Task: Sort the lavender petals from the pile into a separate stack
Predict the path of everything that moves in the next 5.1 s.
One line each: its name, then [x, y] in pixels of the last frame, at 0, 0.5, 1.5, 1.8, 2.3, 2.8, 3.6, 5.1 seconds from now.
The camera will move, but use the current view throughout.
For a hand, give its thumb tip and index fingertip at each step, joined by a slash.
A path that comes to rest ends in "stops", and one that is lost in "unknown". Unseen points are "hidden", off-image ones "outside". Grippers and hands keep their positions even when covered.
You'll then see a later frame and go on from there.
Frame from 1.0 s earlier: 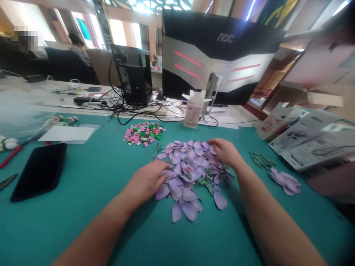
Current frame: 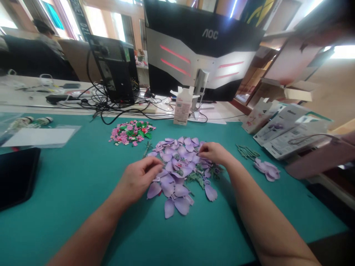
bunch of small lavender petals: hidden [163, 172] [165, 178] [171, 179] [166, 177] [167, 181] [162, 176] [155, 172]
left hand: [163, 166]/[163, 168] [168, 168]/[170, 167] [169, 170]/[172, 166] [176, 170]/[178, 169] [169, 171]/[169, 166] [171, 170]/[176, 170] [166, 168]/[169, 165] [158, 162]/[161, 162]
right hand: [200, 155]/[200, 155] [197, 152]/[198, 152] [198, 154]/[198, 154] [179, 165]/[184, 168] [211, 170]/[206, 171] [199, 158]/[198, 159] [207, 158]/[202, 159] [205, 152]/[199, 152]

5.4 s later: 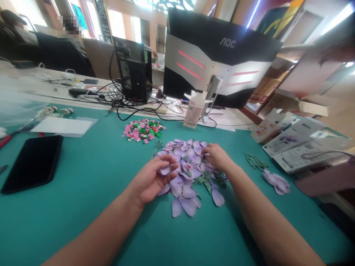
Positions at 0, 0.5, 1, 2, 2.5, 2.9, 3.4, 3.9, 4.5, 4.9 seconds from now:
bunch of small lavender petals: [165, 169] [154, 162] [152, 161] [151, 161] [157, 164] [157, 164] [163, 167] [157, 164] stops
left hand: [169, 165]/[170, 157] [158, 151]/[160, 152] [155, 150]/[157, 151] [154, 148]/[156, 150] [160, 153]/[162, 153] [160, 153]/[162, 154] [164, 155]/[168, 156] [157, 152]/[161, 154] [159, 153]/[165, 154] [160, 153]/[165, 155]
right hand: [208, 156]/[201, 156] [197, 151]/[191, 151] [196, 149]/[188, 149] [186, 153]/[186, 156] [190, 151]/[187, 150] [189, 152]/[185, 153] [186, 150]/[184, 153] [185, 156]/[185, 156] [186, 145]/[185, 145] [190, 145]/[189, 145]

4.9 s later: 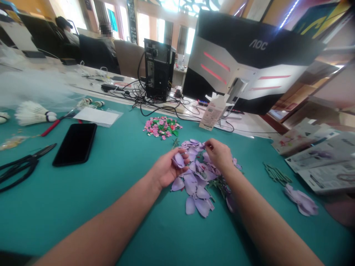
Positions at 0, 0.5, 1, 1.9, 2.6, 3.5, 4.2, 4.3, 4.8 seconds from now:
bunch of small lavender petals: [178, 160] [182, 163] [180, 163] [174, 156] [168, 151] [165, 147] [165, 148] [166, 148] [168, 150]
left hand: [179, 150]/[184, 151] [181, 151]/[188, 153] [180, 151]/[185, 153] [173, 144]/[178, 146] [166, 139]/[172, 142] [165, 136]/[167, 135] [165, 138]/[168, 137] [164, 137]/[169, 137] [162, 136]/[169, 142]
right hand: [207, 146]/[205, 146] [198, 138]/[194, 137] [196, 141]/[195, 141] [201, 143]/[197, 142] [206, 147]/[203, 150] [196, 150]/[192, 151] [178, 153]/[178, 151] [180, 152]/[179, 151] [172, 139]/[172, 140]

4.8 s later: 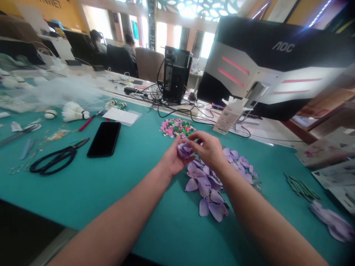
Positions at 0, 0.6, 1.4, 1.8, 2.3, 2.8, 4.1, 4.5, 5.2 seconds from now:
bunch of small lavender petals: [185, 150] [180, 146] [190, 152] [200, 160] [287, 202] hidden [310, 215] stops
stack of large lavender petals: [333, 222] [333, 222] [333, 222] [333, 222] outside hidden [344, 211] [346, 217] [350, 227]
left hand: [179, 136]/[186, 142] [180, 135]/[182, 135] [186, 139]/[193, 145] [205, 153]/[206, 149] [303, 201]/[300, 195] [322, 218]/[320, 220] [344, 181]/[338, 186] [243, 132]/[229, 148] [207, 164]/[204, 167]
right hand: [190, 140]/[189, 141] [191, 154]/[191, 156] [195, 143]/[194, 145] [235, 153]/[232, 156] [320, 194]/[310, 189] [314, 206]/[309, 201] [343, 213]/[335, 205] [344, 203]/[332, 193] [210, 202]/[203, 200]

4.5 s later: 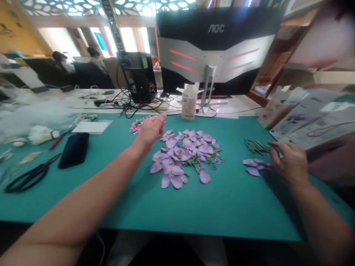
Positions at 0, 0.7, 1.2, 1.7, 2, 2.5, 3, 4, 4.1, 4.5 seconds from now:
bunch of lavender petals: hidden [162, 165] [163, 153] [150, 147] hidden hidden hidden hidden hidden [157, 152]
left hand: [167, 114]/[160, 129] [156, 149]/[156, 151] [156, 143]/[159, 147] [153, 143]/[153, 143] [152, 152]/[158, 151] [162, 169]/[166, 166] [162, 170]/[161, 168] [165, 158]/[169, 159] [166, 158]/[169, 160] [159, 146]/[160, 149]
right hand: [272, 149]/[267, 144] [165, 178]/[160, 178] [166, 152]/[167, 152] [177, 147]/[177, 148] [191, 144]/[188, 144] [188, 155]/[188, 155] [196, 151]/[195, 152] [184, 153]/[185, 155] [184, 153]/[185, 155] [184, 151]/[181, 150]

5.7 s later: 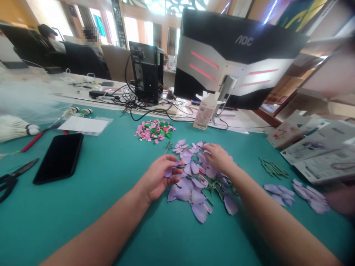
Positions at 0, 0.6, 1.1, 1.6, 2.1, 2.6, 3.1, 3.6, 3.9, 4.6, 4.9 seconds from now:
bunch of lavender petals: [170, 171] [168, 172] [171, 173] [171, 174] [178, 176] [175, 173] [171, 169] [172, 171] stops
left hand: [177, 165]/[176, 159] [177, 165]/[176, 158] [179, 167]/[179, 160] [179, 165]/[180, 162] [179, 161]/[187, 165] [178, 164]/[181, 160] [175, 160]/[178, 159] [178, 161]/[180, 161] [177, 161]/[180, 160] [178, 162]/[181, 162] [179, 163]/[182, 163]
right hand: [206, 153]/[200, 149] [204, 147]/[200, 145] [203, 146]/[199, 146] [202, 147]/[202, 146] [187, 162]/[184, 161] [228, 151]/[223, 150] [227, 157]/[223, 154] [218, 151]/[213, 150] [216, 151]/[208, 148] [217, 156]/[212, 152] [232, 158]/[225, 154]

